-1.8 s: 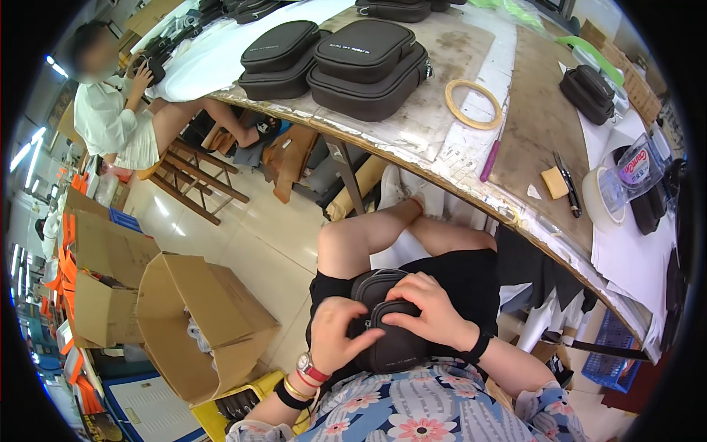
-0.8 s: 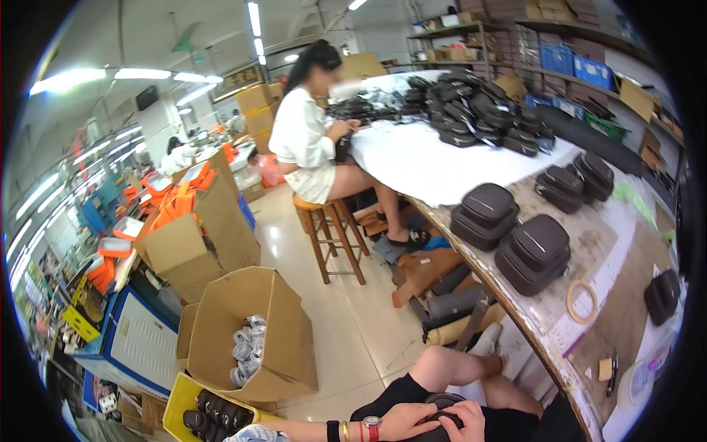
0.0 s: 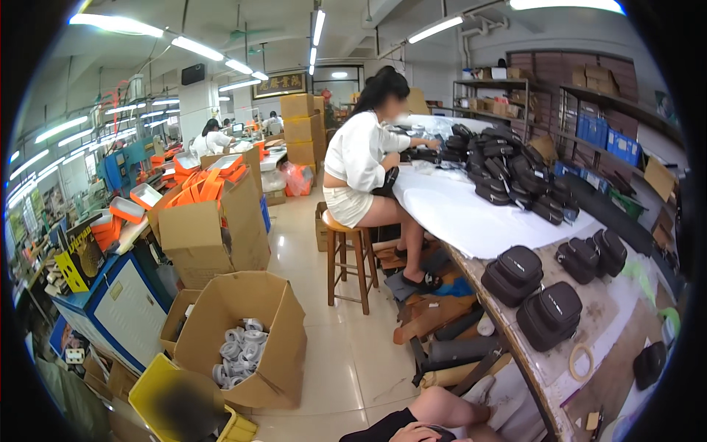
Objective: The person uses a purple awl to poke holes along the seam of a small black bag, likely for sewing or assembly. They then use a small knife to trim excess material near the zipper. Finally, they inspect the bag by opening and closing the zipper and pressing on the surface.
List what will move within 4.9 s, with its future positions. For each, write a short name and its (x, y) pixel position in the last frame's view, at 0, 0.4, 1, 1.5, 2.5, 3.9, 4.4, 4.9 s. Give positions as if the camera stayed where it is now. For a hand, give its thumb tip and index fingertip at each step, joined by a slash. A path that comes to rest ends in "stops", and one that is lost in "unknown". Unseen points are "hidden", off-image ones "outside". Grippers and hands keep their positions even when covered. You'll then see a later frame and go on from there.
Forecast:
small black zippered bag: (437, 434) outside outside outside outside (445, 437) (441, 440) (439, 438)
left hand: (435, 441)/(437, 438) outside outside (424, 426)/(432, 425) (446, 439)/(450, 414) (438, 400)/(448, 412) (431, 403)/(443, 416) (416, 397)/(436, 406)

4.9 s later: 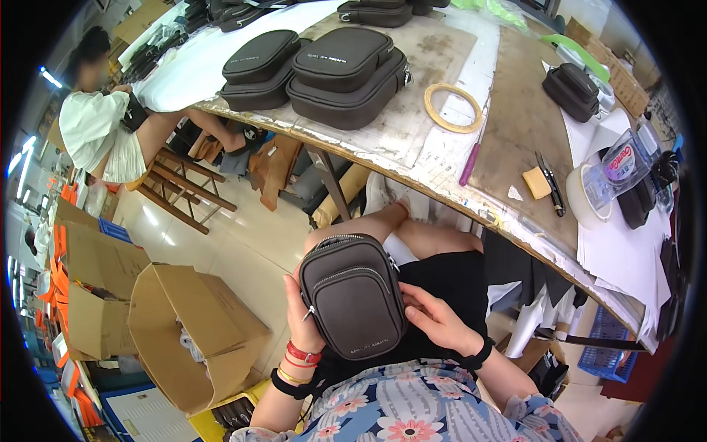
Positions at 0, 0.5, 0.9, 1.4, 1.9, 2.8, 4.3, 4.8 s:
small black zippered bag: (351, 297) (387, 333) (374, 338) (383, 334) (415, 308) (414, 303) stops
thin tan tape roll: (453, 108) (453, 108) (453, 108) (453, 108) (459, 107) (456, 84) stops
small yellow block: (537, 182) (537, 182) (537, 182) (537, 182) (537, 182) hidden (466, 127) (467, 120)
black thread snips: (551, 185) (551, 185) (551, 185) (551, 185) (551, 185) (536, 179) (486, 132) (486, 126)
left hand: (285, 277)/(321, 263) (342, 307)/(353, 285) (364, 309)/(349, 313) (363, 294)/(357, 294) (433, 151)/(446, 137) (497, 205)/(539, 201) (448, 196)/(465, 145) (454, 171)/(463, 132)
right hand: (407, 311)/(398, 282) (400, 306)/(401, 288) (383, 313)/(396, 294) (384, 299)/(392, 287) (443, 289)/(442, 288) stops

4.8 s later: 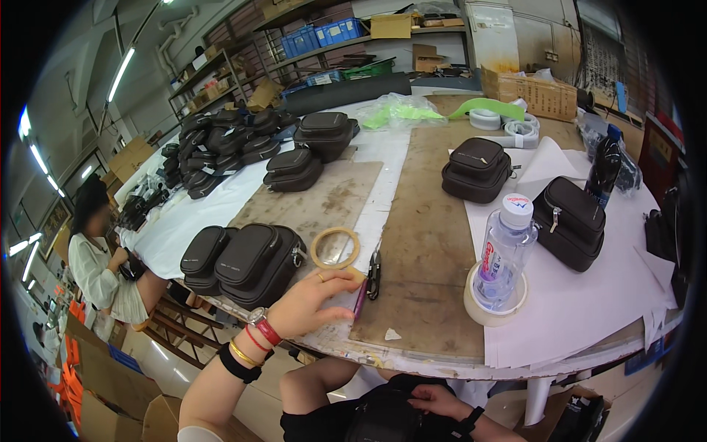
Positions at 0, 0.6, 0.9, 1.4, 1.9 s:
small black zippered bag: (386, 418) (386, 417) (387, 417) (355, 437) outside
thin tan tape roll: (335, 248) (334, 247) (333, 250) (364, 270) (364, 270)
left hand: (352, 321)/(357, 283) (335, 274)/(341, 259) (328, 262)/(329, 256) (338, 407)/(335, 393) (302, 431)/(315, 424)
right hand: (408, 403)/(410, 403) (409, 404)/(410, 401) (409, 403)/(410, 401) (370, 423)/(375, 413) outside/(323, 433)

